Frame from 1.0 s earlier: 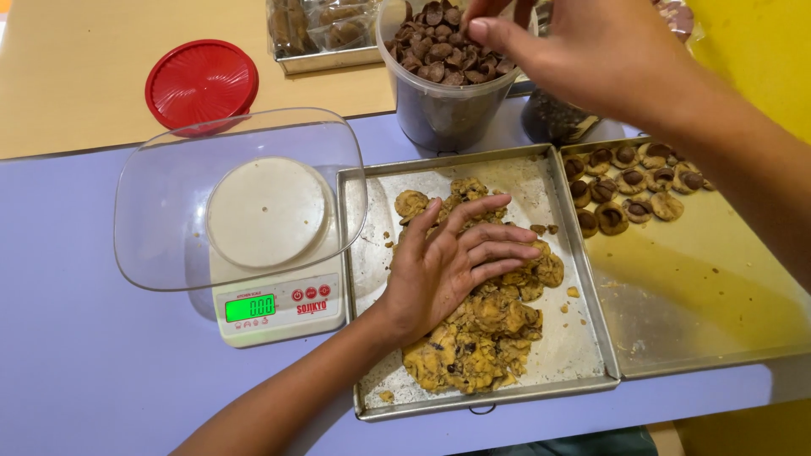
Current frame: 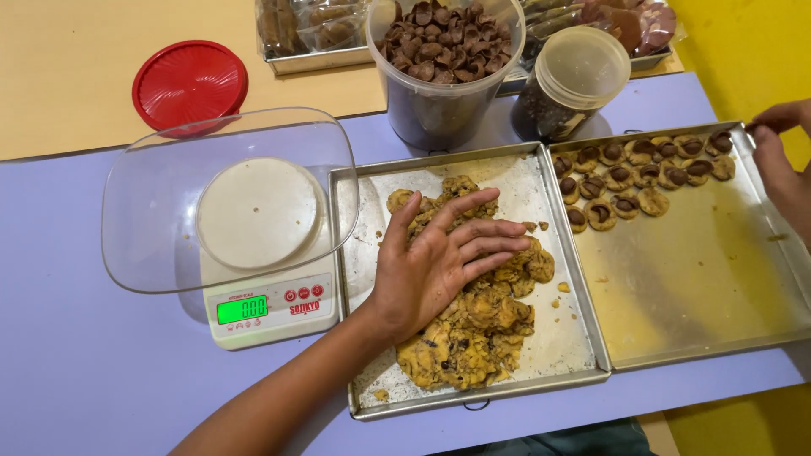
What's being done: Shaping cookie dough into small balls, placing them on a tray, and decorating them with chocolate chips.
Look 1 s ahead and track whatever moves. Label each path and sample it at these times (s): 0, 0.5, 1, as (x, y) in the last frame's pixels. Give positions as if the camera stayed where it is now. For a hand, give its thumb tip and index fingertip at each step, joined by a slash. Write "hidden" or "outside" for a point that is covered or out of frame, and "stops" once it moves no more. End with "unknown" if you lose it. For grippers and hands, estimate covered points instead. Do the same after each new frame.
chocolate cereal piece: (750, 128) (730, 164) (729, 165)
right hand: (765, 127)/(760, 122) (741, 161)/(750, 161) (738, 160)/(745, 159)

